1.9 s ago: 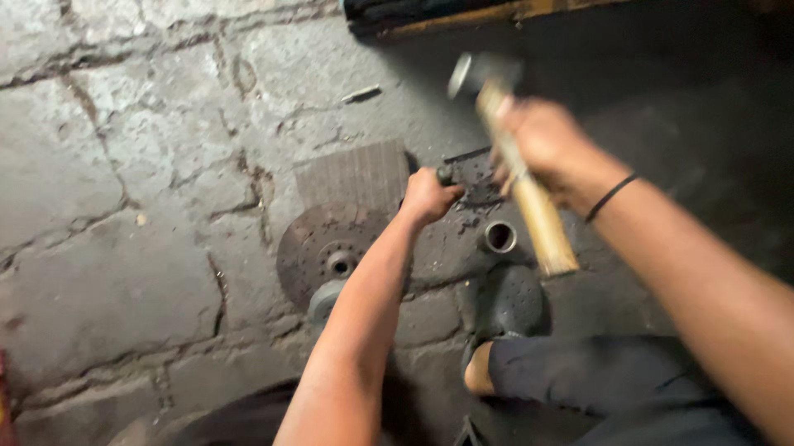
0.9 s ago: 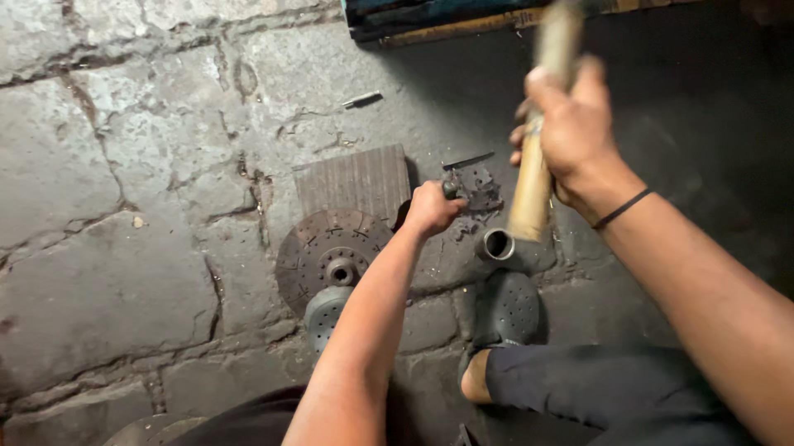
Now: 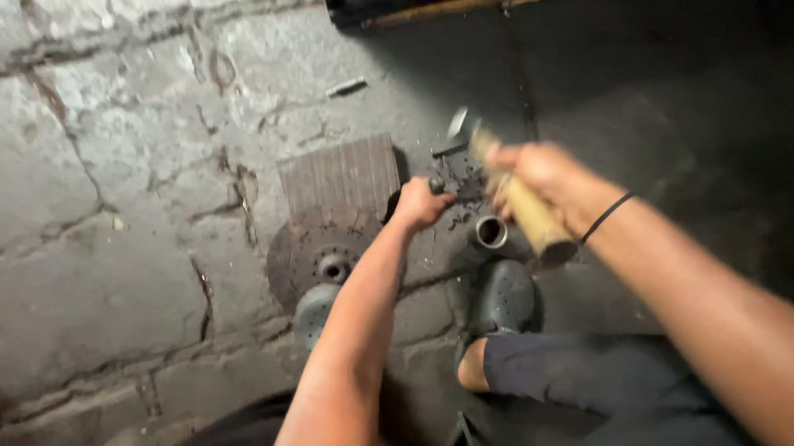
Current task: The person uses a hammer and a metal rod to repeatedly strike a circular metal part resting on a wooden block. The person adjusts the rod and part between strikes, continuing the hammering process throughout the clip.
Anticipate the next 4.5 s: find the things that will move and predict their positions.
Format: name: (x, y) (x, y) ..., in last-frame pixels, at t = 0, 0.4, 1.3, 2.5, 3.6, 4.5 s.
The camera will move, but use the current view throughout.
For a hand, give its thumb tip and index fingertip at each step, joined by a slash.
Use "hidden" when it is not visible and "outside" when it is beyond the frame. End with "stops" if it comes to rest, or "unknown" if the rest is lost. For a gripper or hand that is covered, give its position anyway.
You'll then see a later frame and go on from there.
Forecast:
hammer with wooden handle: (506, 183) (503, 219) (496, 233) (515, 206) (524, 213) (511, 254)
green-handled screwdriver rod: (434, 190) (450, 206) (446, 210) (434, 221) (436, 223) (415, 240)
left hand: (460, 202)/(446, 196) (466, 212)/(456, 206) (462, 223)/(445, 215) (451, 227)/(433, 220) (448, 225)/(435, 222) (430, 243)/(421, 246)
right hand: (496, 153)/(493, 170) (475, 195)/(478, 219) (477, 212)/(480, 232) (496, 190)/(494, 216) (504, 193)/(498, 215) (481, 225)/(478, 242)

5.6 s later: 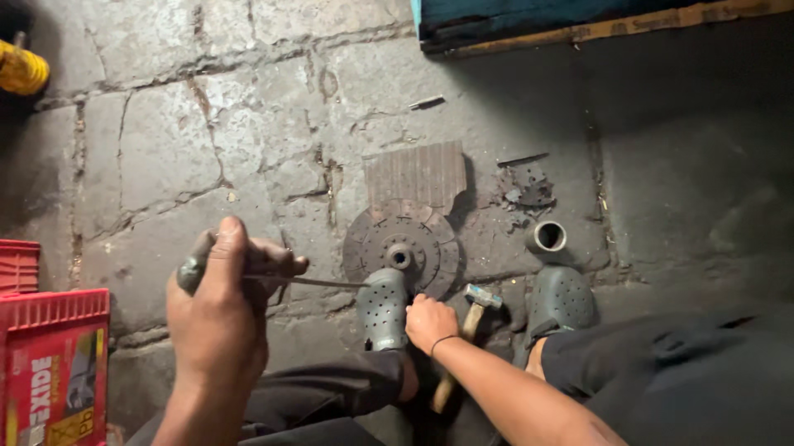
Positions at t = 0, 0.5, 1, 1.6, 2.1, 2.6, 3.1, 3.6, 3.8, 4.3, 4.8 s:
hammer with wooden handle: (465, 337) (465, 337) (465, 337) (465, 337) (465, 337) (464, 346) (490, 349) (496, 364) (505, 364) (502, 356) (501, 356)
green-handled screwdriver rod: (261, 275) (268, 271) (281, 257) (286, 250) (312, 235) (344, 226) (412, 233) (466, 233) (474, 205) (478, 197) (488, 195)
round metal clutch disc: (399, 255) (397, 253) (397, 253) (431, 219) (404, 245) stops
left hand: (228, 225)/(254, 244) (231, 216)/(262, 244) (230, 199)/(268, 232) (228, 201)/(270, 229) (286, 175)/(313, 197) (321, 149)/(348, 184) (423, 137)/(427, 178) (504, 169)/(483, 206) (513, 178)/(494, 206) (512, 179)/(491, 204) (520, 181)/(503, 195)
right hand: (410, 310)/(422, 309) (453, 295)/(447, 301) (471, 250)/(481, 244) (494, 180)/(495, 181) (506, 239)/(501, 247) (452, 320)/(470, 324) (467, 295)/(466, 300) (465, 305)/(465, 309) (473, 318)/(474, 323) (474, 331)/(477, 332) (474, 330)/(477, 332)

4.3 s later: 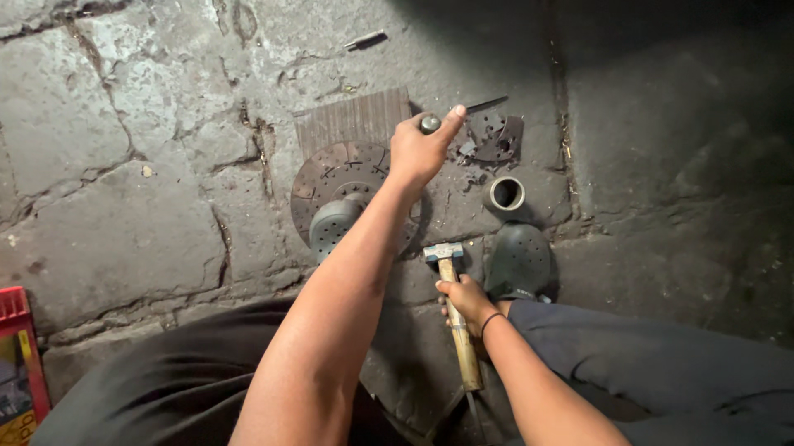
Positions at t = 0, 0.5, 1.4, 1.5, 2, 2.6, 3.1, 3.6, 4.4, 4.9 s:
hammer with wooden handle: (455, 312) (455, 312) outside (549, 77) (528, 60) (462, 15) (493, 34) (495, 82) outside outside
green-handled screwdriver rod: (426, 136) (438, 134) (456, 145) (454, 127) (469, 126) (471, 136) (464, 138) (469, 194) (456, 135) (456, 137)
left hand: (461, 111)/(442, 145) (472, 113)/(456, 133) (483, 143)/(462, 155) (482, 121)/(470, 136) (491, 124)/(478, 129) (483, 149)/(475, 145) (482, 154)/(475, 148) (469, 200)/(453, 197) (478, 132)/(466, 142) (476, 135)/(465, 143)
right hand: (437, 285)/(441, 287) (437, 284)/(442, 286) outside/(641, 5) (597, 88)/(594, 103) (564, 108)/(566, 107) (513, 61)/(516, 77) (500, 75)/(503, 94) (495, 108)/(495, 146) (613, 18)/(616, 27) outside/(606, 10)

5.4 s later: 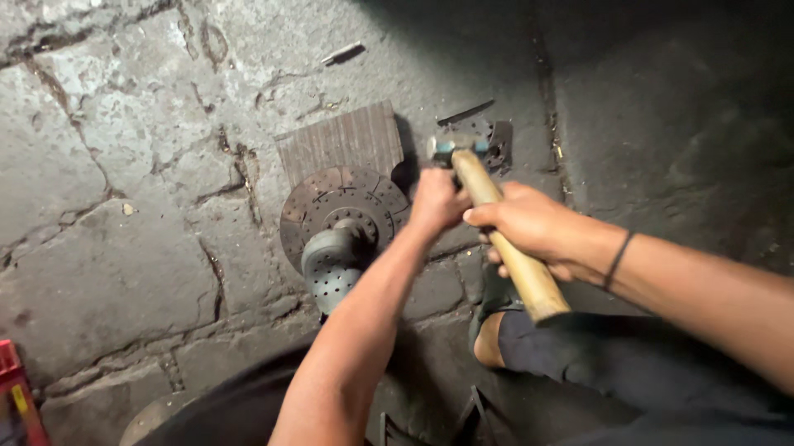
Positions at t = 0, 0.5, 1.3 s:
hammer with wooden handle: (496, 221) (502, 224) (622, 196)
green-handled screwdriver rod: (449, 183) (446, 173) (413, 146)
left hand: (473, 185)/(467, 174) (467, 185)/(456, 183) (446, 135)/(435, 155)
right hand: (465, 210)/(468, 207) (468, 211)/(484, 204) (604, 156)/(580, 197)

